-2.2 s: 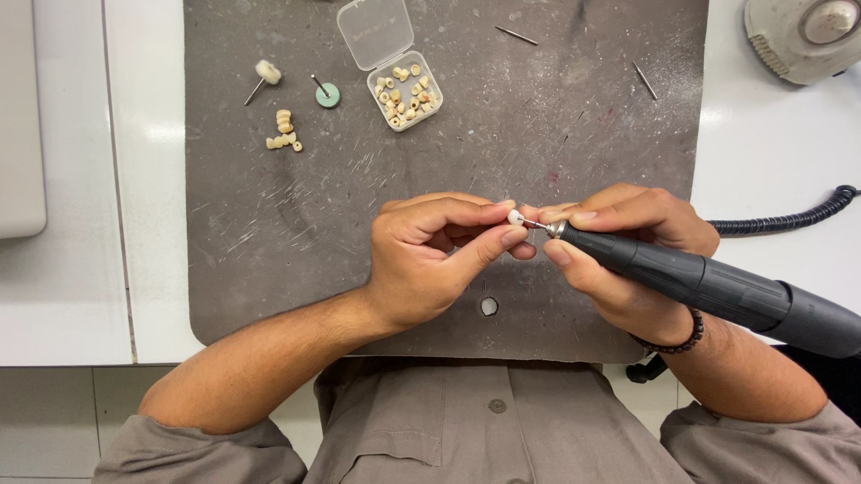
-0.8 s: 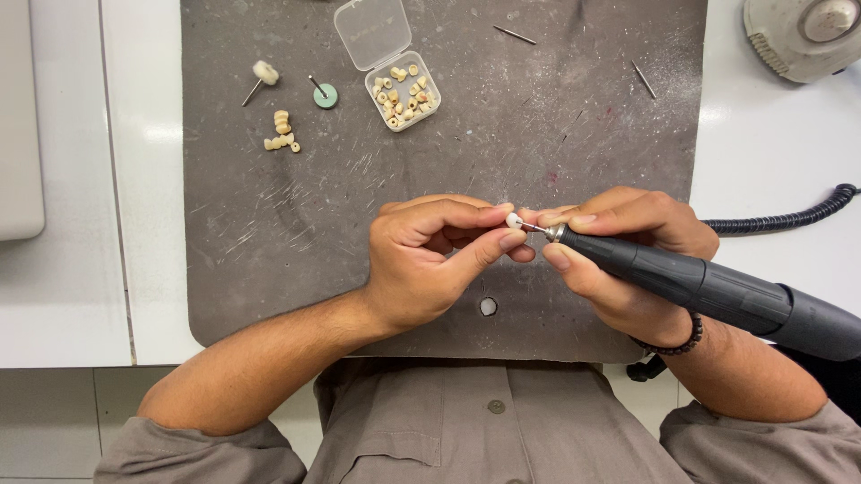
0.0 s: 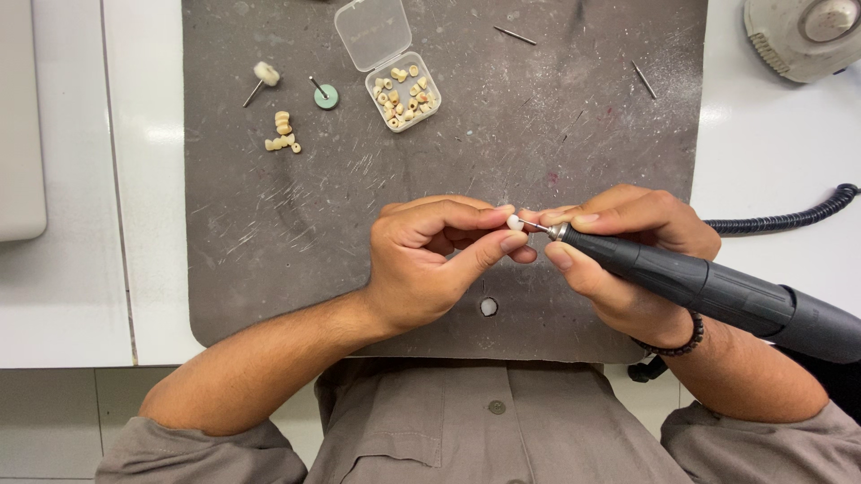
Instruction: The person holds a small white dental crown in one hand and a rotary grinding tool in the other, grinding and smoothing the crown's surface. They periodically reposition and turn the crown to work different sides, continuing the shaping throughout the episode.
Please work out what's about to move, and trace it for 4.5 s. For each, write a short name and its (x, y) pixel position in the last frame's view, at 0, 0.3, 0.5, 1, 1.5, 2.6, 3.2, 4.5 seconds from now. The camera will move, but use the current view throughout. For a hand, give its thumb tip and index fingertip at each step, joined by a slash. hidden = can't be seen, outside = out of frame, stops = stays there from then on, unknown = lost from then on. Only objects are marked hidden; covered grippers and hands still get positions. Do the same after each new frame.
black rotary grinding tool: (708, 286) (708, 286) (710, 286) (709, 289) (710, 289) (710, 292) (707, 305) (693, 326)
right hand: (556, 240)/(588, 219) (557, 242)/(585, 221) (561, 241)/(590, 219) (557, 242)/(588, 221) (560, 242)/(591, 221) (559, 248)/(588, 224) (561, 258)/(588, 230) (546, 271)/(576, 238)

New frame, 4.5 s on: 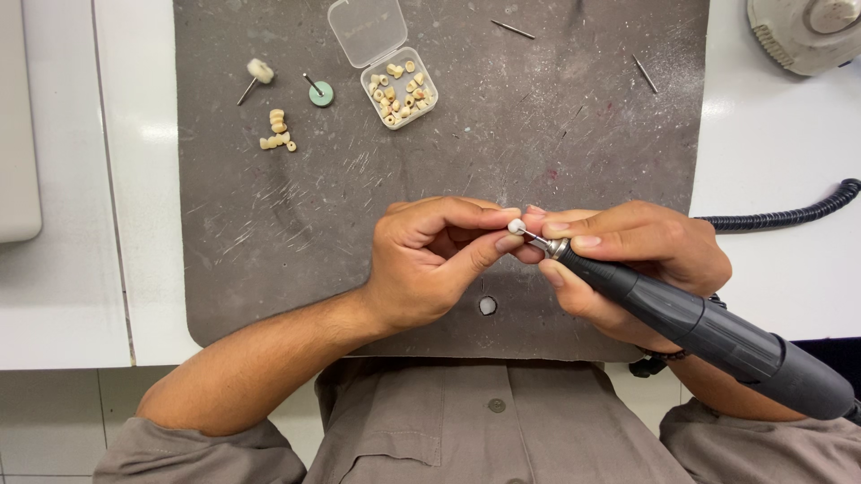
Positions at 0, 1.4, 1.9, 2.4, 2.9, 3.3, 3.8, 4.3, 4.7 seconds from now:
small white dental crown: (517, 226) (513, 222) (513, 221) (513, 221) (512, 220) (512, 221) (515, 218) stops
black rotary grinding tool: (700, 324) (702, 305) (702, 306) (701, 307) (700, 308) (699, 310) (694, 322) (672, 328) (692, 316)
left hand: (502, 241)/(515, 225) (501, 241)/(515, 219) (502, 238)/(515, 219) (501, 237)/(512, 220) (500, 237)/(514, 220) (500, 238)/(511, 222) (496, 230)/(524, 207) (489, 214)/(511, 197) (500, 224)/(517, 200)

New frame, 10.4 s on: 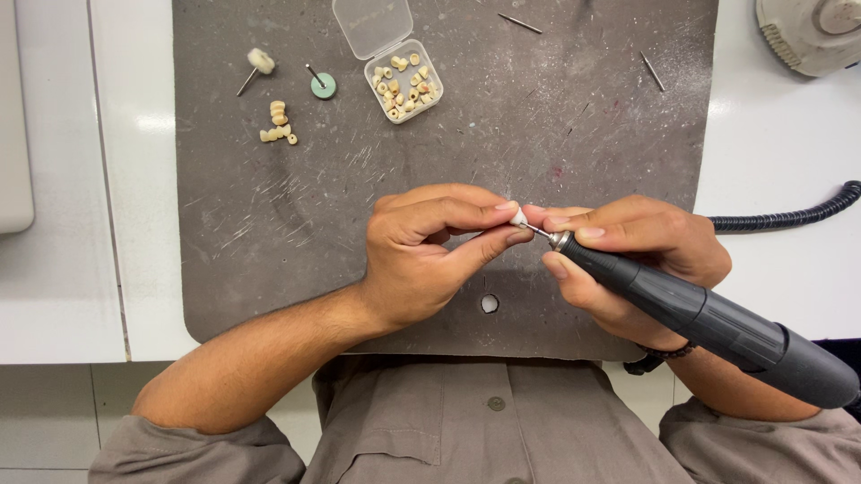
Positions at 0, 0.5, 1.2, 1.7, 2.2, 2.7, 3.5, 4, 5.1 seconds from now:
black rotary grinding tool: (702, 315) (705, 309) (710, 305) (706, 306) (704, 309) (704, 308) (705, 304) (714, 307) (709, 271)
right hand: (554, 260)/(585, 230) (558, 254)/(585, 227) (561, 249)/(589, 220) (559, 252)/(587, 227) (557, 250)/(585, 226) (555, 248)/(583, 223) (558, 243)/(587, 221) (568, 253)/(599, 228) (558, 229)/(590, 209)

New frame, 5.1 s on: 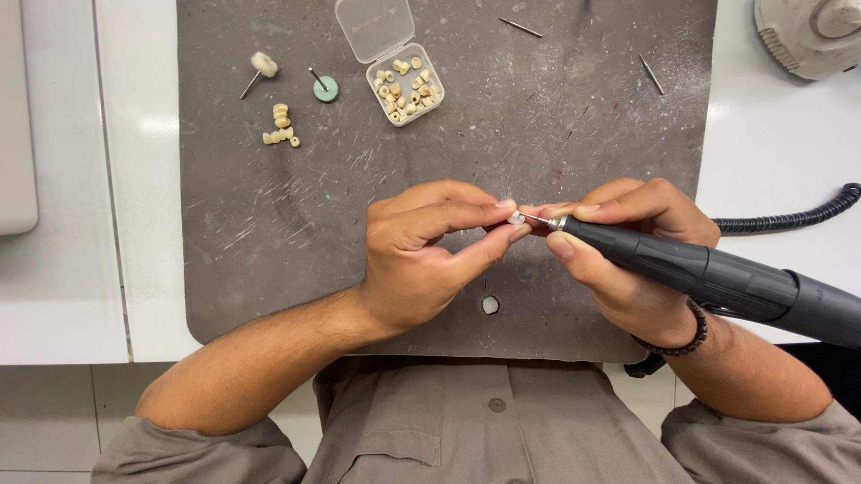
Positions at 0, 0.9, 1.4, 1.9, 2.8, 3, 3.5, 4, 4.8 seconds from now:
black rotary grinding tool: (709, 274) (709, 276) (707, 286) (716, 279) (710, 291) (718, 297) (713, 298) (714, 296) (714, 284)
right hand: (558, 231)/(590, 212) (561, 234)/(589, 215) (557, 238)/(591, 217) (569, 237)/(602, 219) (557, 251)/(585, 227) (566, 257)/(597, 229) (563, 257)/(593, 231) (562, 252)/(592, 228) (565, 240)/(600, 219)

